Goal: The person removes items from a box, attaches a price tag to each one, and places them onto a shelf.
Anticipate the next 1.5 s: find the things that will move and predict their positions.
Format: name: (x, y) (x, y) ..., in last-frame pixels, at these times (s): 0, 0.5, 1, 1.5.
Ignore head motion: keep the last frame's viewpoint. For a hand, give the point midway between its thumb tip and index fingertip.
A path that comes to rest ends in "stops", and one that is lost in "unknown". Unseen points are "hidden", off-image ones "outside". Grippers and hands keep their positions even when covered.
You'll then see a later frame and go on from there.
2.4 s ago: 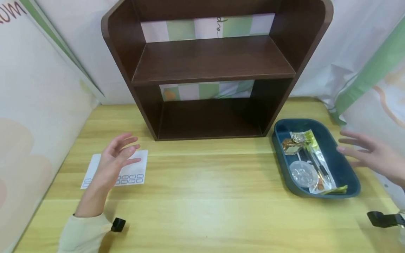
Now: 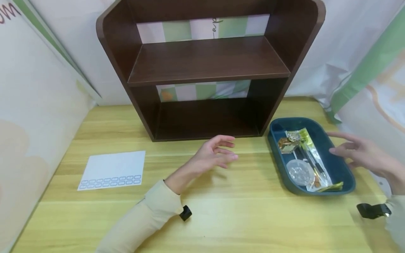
left hand: (244, 149) (266, 151) (283, 153) (299, 157)

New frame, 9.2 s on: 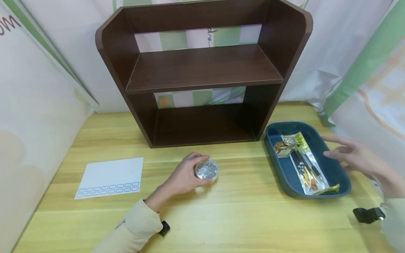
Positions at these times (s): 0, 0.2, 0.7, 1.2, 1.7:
left hand: (220, 169) (219, 170) (218, 170) (208, 166) unknown

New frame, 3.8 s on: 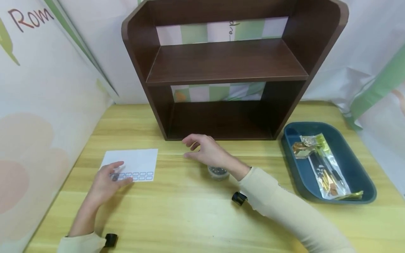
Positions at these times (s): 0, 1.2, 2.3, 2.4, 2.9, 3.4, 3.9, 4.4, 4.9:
white sheet of blue-bordered labels: (130, 164) (130, 164) (138, 169) (143, 171) (156, 173) (162, 172) (159, 172) (160, 171) (165, 171)
small blue-bordered price sticker: hidden hidden hidden hidden hidden (148, 141) (157, 138) stops
left hand: (136, 171) (106, 170) (128, 160) (132, 159) (149, 149) (151, 137) (159, 134) stops
right hand: (191, 150) (158, 163) (153, 162) (152, 158) (154, 141) (170, 140) (172, 136) (173, 137) (172, 133)

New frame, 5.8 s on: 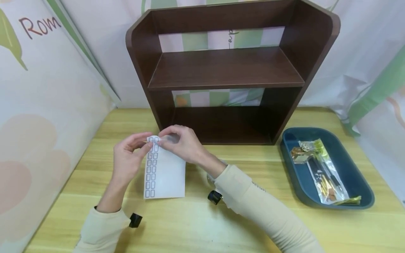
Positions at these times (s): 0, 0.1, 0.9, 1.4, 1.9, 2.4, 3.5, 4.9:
white sheet of blue-bordered labels: (165, 169) (165, 169) (173, 169) (173, 171) (169, 172) (165, 171) (141, 167) (133, 173)
small blue-bordered price sticker: (156, 140) (156, 140) (157, 140) (156, 141) (154, 142) (154, 147) (187, 147) (221, 166)
left hand: (160, 139) (161, 139) (161, 140) (160, 139) (158, 140) (154, 141) (119, 155) (104, 179)
right hand: (168, 140) (167, 140) (166, 140) (165, 140) (164, 141) (162, 148) (196, 148) (230, 166)

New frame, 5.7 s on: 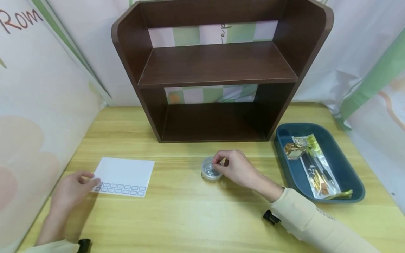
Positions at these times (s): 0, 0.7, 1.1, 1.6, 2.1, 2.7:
left hand: (105, 177) (140, 164) (167, 160) (202, 160) (217, 163) (221, 166)
right hand: (221, 166) (223, 164) (224, 165) (224, 166) (224, 165) (235, 153)

